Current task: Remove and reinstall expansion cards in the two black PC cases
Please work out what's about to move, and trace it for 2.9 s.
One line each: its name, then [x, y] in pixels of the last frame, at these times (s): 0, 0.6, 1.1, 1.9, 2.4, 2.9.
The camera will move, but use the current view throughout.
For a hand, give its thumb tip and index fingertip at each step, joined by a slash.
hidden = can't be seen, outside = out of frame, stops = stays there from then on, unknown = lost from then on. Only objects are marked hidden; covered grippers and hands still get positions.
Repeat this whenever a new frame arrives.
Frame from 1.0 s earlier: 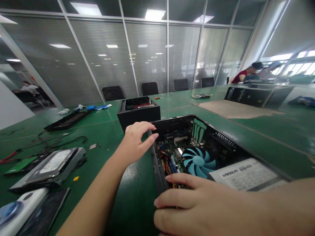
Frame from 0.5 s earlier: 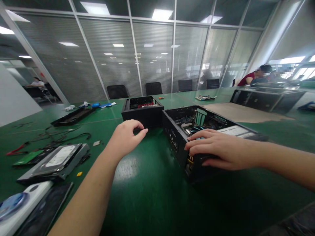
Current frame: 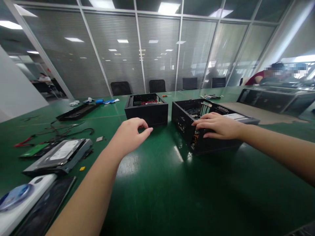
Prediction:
black PC case with blue fan: [209, 126] [205, 116] [203, 112] stops
left hand: [152, 129]/[149, 131] [174, 149]/[168, 147] [175, 152]/[170, 150] [175, 148]/[171, 139] [152, 109]/[144, 101] [151, 109]/[143, 109]
right hand: [205, 136]/[196, 129] [191, 117]/[187, 113] [187, 112]/[184, 108] [189, 134]/[188, 133] stops

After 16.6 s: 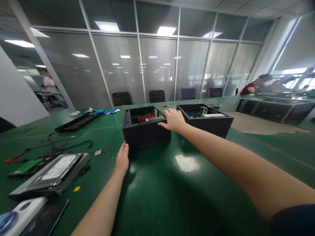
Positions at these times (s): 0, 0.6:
right hand: [160, 123]/[167, 114] [192, 127]/[198, 124]

